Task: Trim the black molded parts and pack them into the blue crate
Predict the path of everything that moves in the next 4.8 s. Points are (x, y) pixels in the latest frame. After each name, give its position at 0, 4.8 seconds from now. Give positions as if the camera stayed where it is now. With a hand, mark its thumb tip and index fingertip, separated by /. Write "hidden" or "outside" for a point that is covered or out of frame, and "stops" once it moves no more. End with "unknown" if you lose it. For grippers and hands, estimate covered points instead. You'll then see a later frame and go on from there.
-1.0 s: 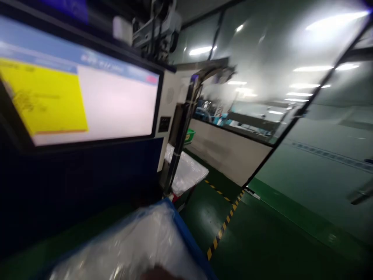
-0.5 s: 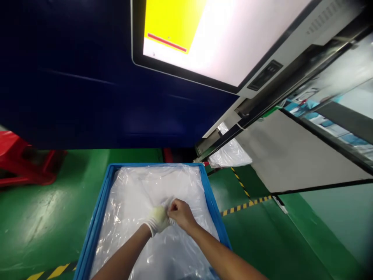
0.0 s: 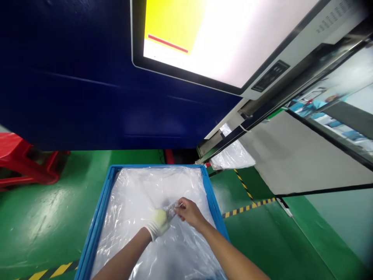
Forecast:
clear plastic liner bag: (159, 218) (150, 221)
left hand: (174, 217)/(177, 206) (161, 211)/(161, 211)
right hand: (176, 206)/(176, 205) (156, 208)/(162, 209)

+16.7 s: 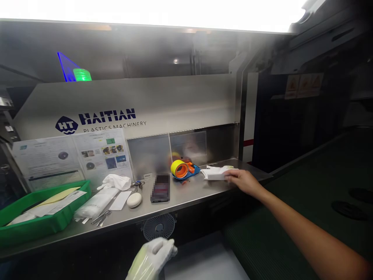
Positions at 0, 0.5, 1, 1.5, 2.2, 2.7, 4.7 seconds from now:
printed label sheet: (217, 173) (219, 207) outside outside outside outside hidden
right hand: (228, 177)/(223, 177) (236, 221)/(228, 224) outside/(257, 279) outside outside (240, 277)/outside outside

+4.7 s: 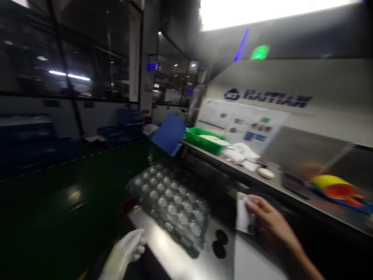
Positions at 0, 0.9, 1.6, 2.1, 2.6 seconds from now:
single printed label: (245, 213) outside outside outside outside
right hand: (245, 199)/(245, 197) outside outside outside outside

